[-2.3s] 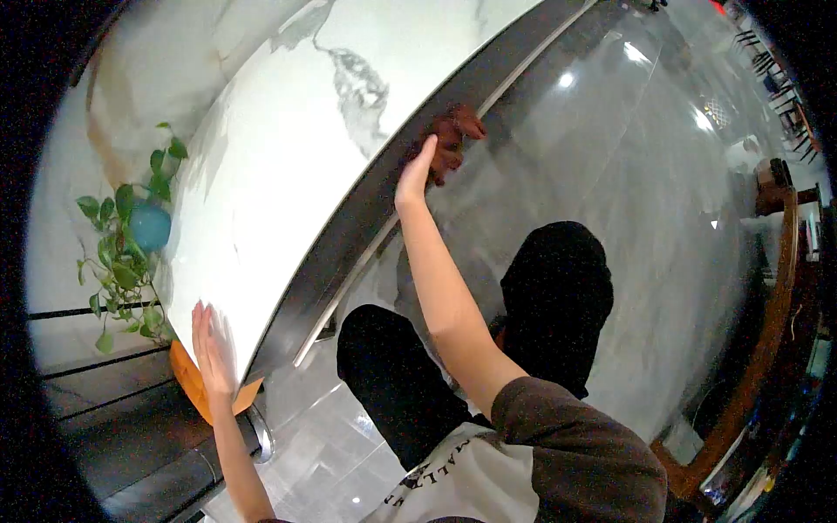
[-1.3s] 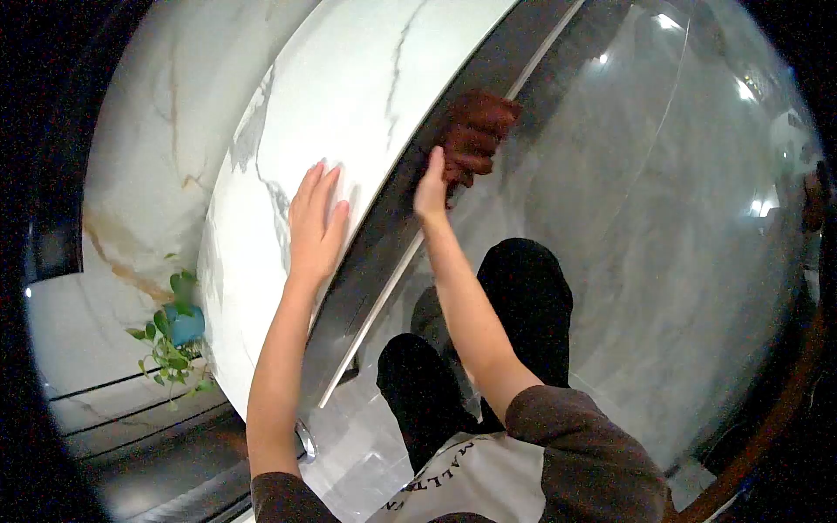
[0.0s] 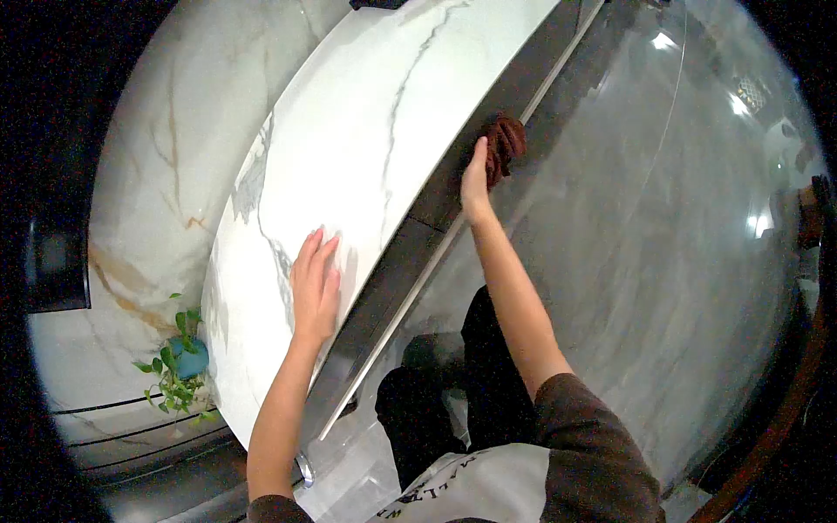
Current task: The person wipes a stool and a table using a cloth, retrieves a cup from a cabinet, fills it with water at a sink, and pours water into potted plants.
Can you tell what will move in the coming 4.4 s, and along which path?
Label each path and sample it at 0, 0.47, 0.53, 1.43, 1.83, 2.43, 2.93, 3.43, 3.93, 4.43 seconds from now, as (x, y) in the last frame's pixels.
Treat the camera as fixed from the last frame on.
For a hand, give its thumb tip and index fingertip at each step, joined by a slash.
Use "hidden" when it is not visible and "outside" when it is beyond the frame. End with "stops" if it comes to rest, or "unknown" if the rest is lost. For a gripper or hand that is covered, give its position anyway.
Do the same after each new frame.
brown cloth: (504, 144) (522, 137) (516, 142) (353, 198) (283, 469) (267, 501) (248, 488) (253, 462) (251, 456) (233, 445)
left hand: (335, 273)/(332, 240) (339, 271)/(332, 238) (339, 273)/(331, 240) (292, 290)/(297, 274) (278, 487)/(292, 447) (281, 510)/(266, 490) (255, 490)/(244, 476) (268, 460)/(250, 453) (257, 445)/(247, 443) (237, 434)/(233, 433)
right hand: (487, 127)/(467, 126) (507, 123)/(490, 119) (499, 133)/(488, 131) (372, 199)/(358, 178) (253, 451)/(258, 449) (230, 443)/(242, 443) (227, 408)/(232, 405) (227, 408)/(231, 406) (224, 390)/(216, 367) (185, 381)/(177, 357)

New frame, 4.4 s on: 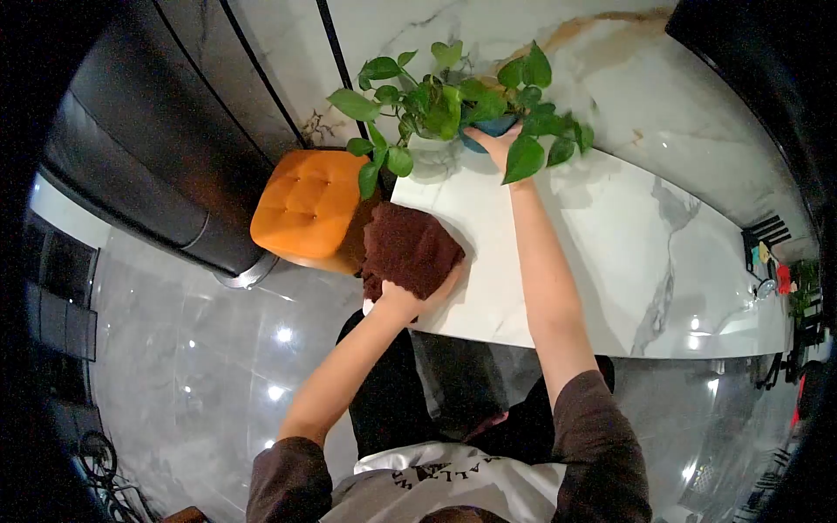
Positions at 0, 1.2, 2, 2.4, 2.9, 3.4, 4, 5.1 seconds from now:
brown cloth: (411, 251) (445, 122) (429, 292) (449, 245) (497, 136) (509, 197) (528, 197) (503, 263)
leafy plant in a blue pot: (488, 115) (507, 76) (521, 74) (525, 74) (525, 77) (481, 100) (475, 111) (470, 109)
left hand: (460, 265)/(452, 252) (497, 138)/(487, 118) (450, 344)/(464, 307) (486, 288)/(489, 250) (553, 156)/(545, 128) (513, 192)/(535, 201) (533, 238)/(539, 220) (548, 286)/(547, 265)
right hand: (466, 123)/(491, 105) (483, 80)/(537, 54) (494, 74)/(557, 47) (499, 78)/(546, 47) (500, 83)/(522, 72) (457, 110)/(473, 90) (453, 116)/(466, 95) (660, 292)/(657, 283)

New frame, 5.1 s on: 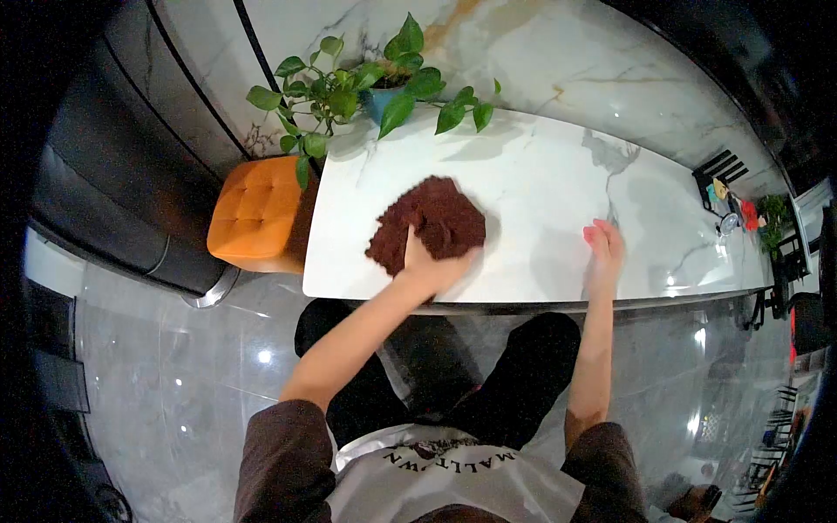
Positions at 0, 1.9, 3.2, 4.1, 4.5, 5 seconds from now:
brown cloth: (428, 226) (507, 262) (548, 235) (599, 220) (605, 212) (626, 173)
left hand: (474, 240)/(473, 222) (536, 259)/(521, 249) (551, 238)/(555, 225) (619, 257)/(615, 234) (630, 238)/(614, 212) (644, 205)/(637, 186)
right hand: (599, 231)/(595, 223) (607, 278)/(625, 260) (632, 268)/(635, 261) (661, 377)/(654, 382) (660, 374)/(653, 377) (662, 401)/(653, 408)

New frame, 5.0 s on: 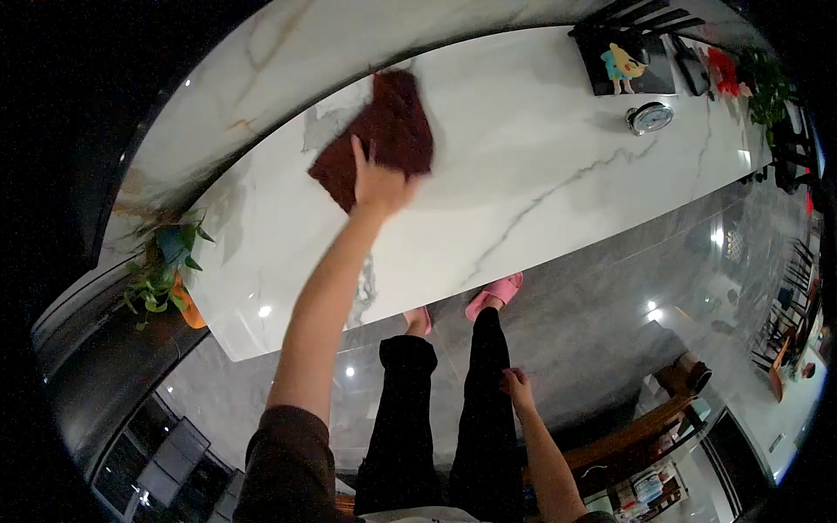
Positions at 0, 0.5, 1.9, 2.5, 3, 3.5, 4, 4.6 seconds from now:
brown cloth: (379, 141) (420, 215) (514, 63) (566, 192) (570, 202) (612, 147) (649, 145) (670, 151)
small silver alarm clock: (650, 118) (650, 118) (650, 118) (650, 118) (647, 126) (705, 244) (719, 260) (716, 261)
left hand: (422, 174)/(412, 139) (460, 227)/(438, 199) (555, 86)/(524, 54) (583, 241)/(585, 211) (581, 253)/(583, 210) (631, 158)/(613, 126) (665, 164)/(655, 131) (684, 199)/(674, 174)
right hand: (509, 368)/(503, 369) (549, 371)/(543, 373) (552, 362)/(544, 362) (646, 241)/(653, 230) (654, 140)/(662, 122) (708, 242)/(712, 243) (722, 260)/(727, 260) (719, 262)/(725, 260)

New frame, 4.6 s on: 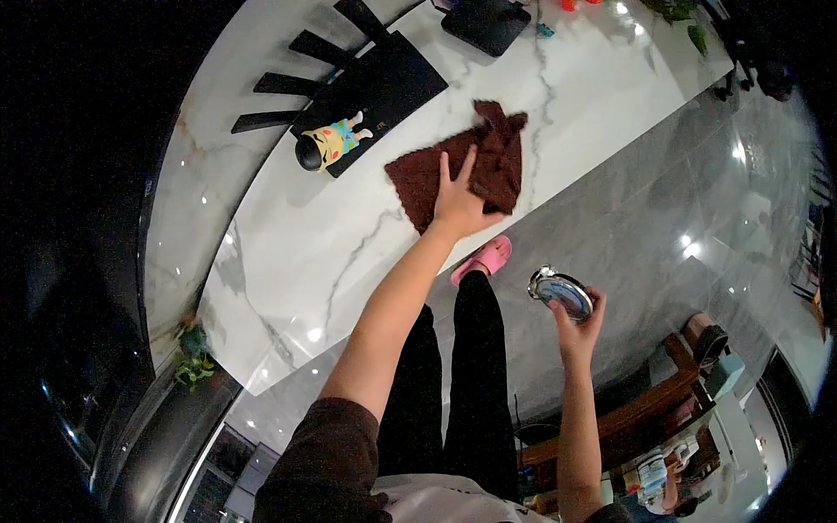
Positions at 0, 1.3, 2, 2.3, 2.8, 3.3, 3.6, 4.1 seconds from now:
brown cloth: (464, 167) (380, 266) (402, 207) (426, 188) (466, 157) (471, 206) stops
small silver alarm clock: (561, 293) (324, 213) stops
cartoon figurine in a teal shirt: (327, 144) (327, 144) (515, 197) (573, 259) (478, 166) (309, 128) (324, 136) (324, 130)
left hand: (499, 221)/(484, 191) (414, 296)/(426, 271) (416, 213)/(395, 188) unknown
right hand: (552, 302)/(580, 289) (333, 187)/(329, 149) (484, 198)/(534, 177) (552, 257)/(595, 242) (453, 184)/(493, 139) (309, 152)/(300, 103) (337, 150)/(343, 108) (327, 206)/(325, 173)

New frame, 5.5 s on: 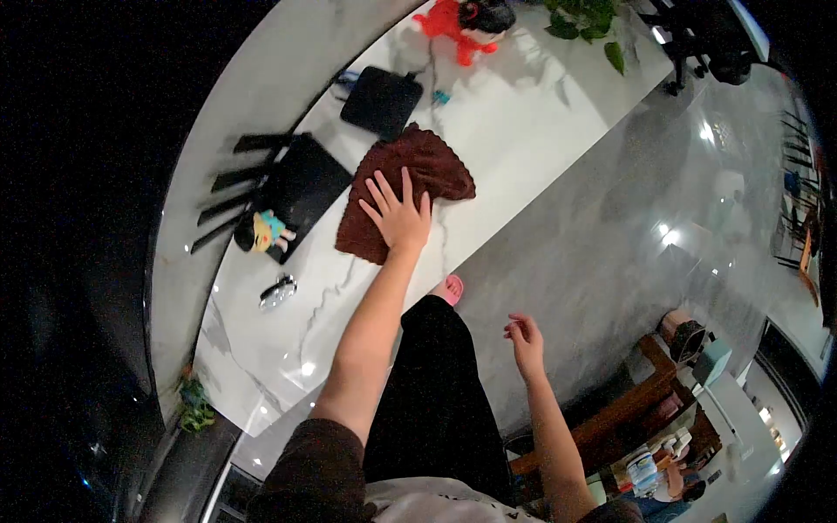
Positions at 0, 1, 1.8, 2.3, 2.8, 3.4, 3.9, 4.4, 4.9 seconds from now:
brown cloth: hidden (460, 206) (469, 146) (475, 108) (457, 44) (540, 151) (534, 152) (541, 105) (509, 69)
red doll with black hair buns: (464, 21) (464, 21) (464, 31) (631, 126) (658, 156) (513, 45) (468, 24) stops
right hand: (515, 322)/(512, 315) (489, 86)/(487, 81) (486, 61)/(490, 58) (624, 168)/(617, 170) (648, 198)/(636, 201) (529, 90)/(529, 91) (459, 95)/(474, 84) (575, 116)/(566, 111) (643, 160)/(633, 155)

